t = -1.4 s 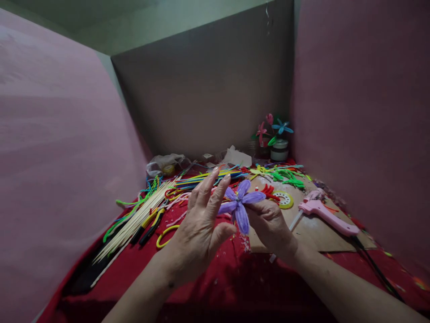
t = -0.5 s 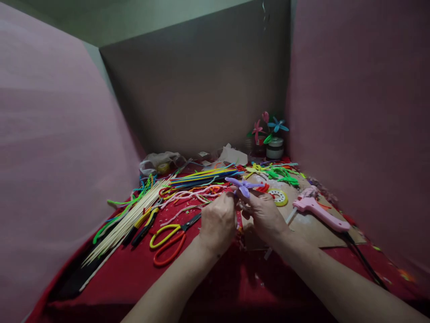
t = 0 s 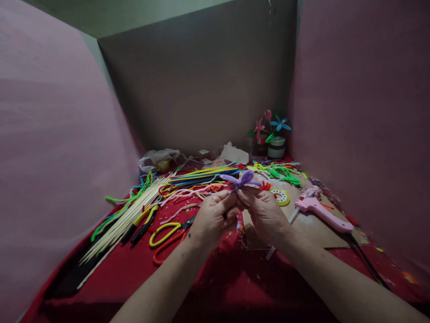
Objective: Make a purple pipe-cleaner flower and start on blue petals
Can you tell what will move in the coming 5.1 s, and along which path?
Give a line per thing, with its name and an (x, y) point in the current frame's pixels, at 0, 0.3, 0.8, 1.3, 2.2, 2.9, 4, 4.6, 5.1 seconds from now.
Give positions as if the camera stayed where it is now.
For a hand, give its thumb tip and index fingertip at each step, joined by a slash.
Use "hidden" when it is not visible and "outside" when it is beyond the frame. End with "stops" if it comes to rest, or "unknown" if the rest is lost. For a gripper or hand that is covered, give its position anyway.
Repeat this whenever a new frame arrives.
purple pipe-cleaner flower: (240, 184) (241, 184) (240, 181) (240, 181) (236, 201) (233, 199) stops
left hand: (237, 192)/(238, 205) (240, 197)/(240, 207) (239, 195)/(237, 208) (238, 195)/(239, 207) (220, 200)/(225, 196) (220, 213)/(228, 209) (232, 224)/(244, 210) (226, 217)/(234, 209) (224, 216)/(234, 205)
right hand: (239, 191)/(239, 202) (239, 190)/(239, 199) (238, 189)/(234, 189) (238, 188)/(234, 194) (234, 207)/(232, 222) (234, 207)/(225, 214) (235, 213)/(227, 219) (234, 212)/(223, 213) (235, 213)/(222, 212)

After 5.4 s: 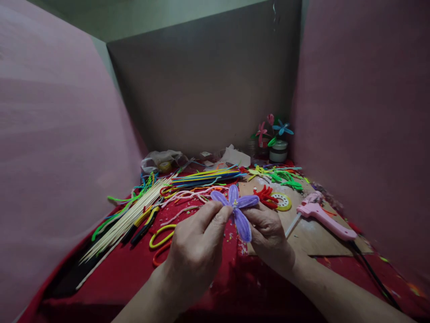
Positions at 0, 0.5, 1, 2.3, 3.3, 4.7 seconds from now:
purple pipe-cleaner flower: (234, 205) (235, 207) (243, 191) (238, 188) (233, 182) (235, 183)
left hand: (224, 222)/(238, 209) (226, 235)/(239, 214) (209, 198)/(214, 198) (237, 195)/(239, 206) (231, 192)/(234, 195) (235, 196)/(232, 207)
right hand: (236, 220)/(224, 219) (236, 220)/(224, 222) (242, 198)/(237, 206) (238, 194)/(240, 200) (230, 187)/(230, 192) (234, 190)/(233, 193)

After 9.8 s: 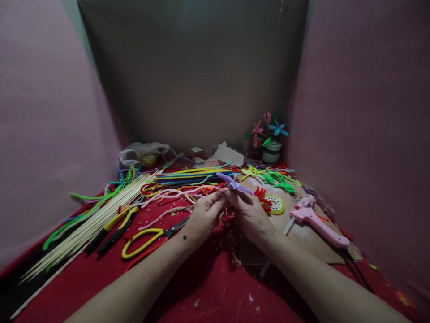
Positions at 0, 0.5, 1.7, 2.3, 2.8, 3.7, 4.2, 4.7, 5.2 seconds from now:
purple pipe-cleaner flower: (234, 185) (232, 183) (233, 186) (240, 181) (231, 188) (225, 199) (217, 212) (239, 182) (232, 187)
left hand: (230, 197)/(230, 207) (226, 198)/(225, 208) (235, 200)/(231, 213) (220, 191)/(221, 196) (228, 203)/(235, 211) (198, 174)/(207, 201) (211, 185)/(201, 201) (233, 203)/(231, 194) (224, 202)/(228, 207)
right hand: (227, 195)/(224, 192) (227, 194)/(226, 203) (229, 197)/(225, 202) (237, 190)/(232, 185) (229, 199)/(223, 199) (224, 205)/(219, 217) (217, 218)/(212, 227) (233, 189)/(230, 187) (225, 196)/(221, 198)

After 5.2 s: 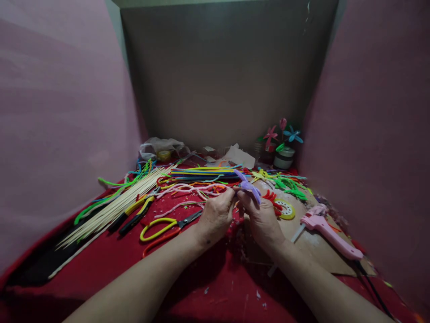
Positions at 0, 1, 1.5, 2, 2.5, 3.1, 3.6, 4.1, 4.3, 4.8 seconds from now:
left hand: (238, 199)/(241, 204) (247, 199)/(244, 208) (237, 199)/(243, 200) (241, 194)/(241, 203) (237, 203)/(241, 203) (243, 195)/(238, 207) stops

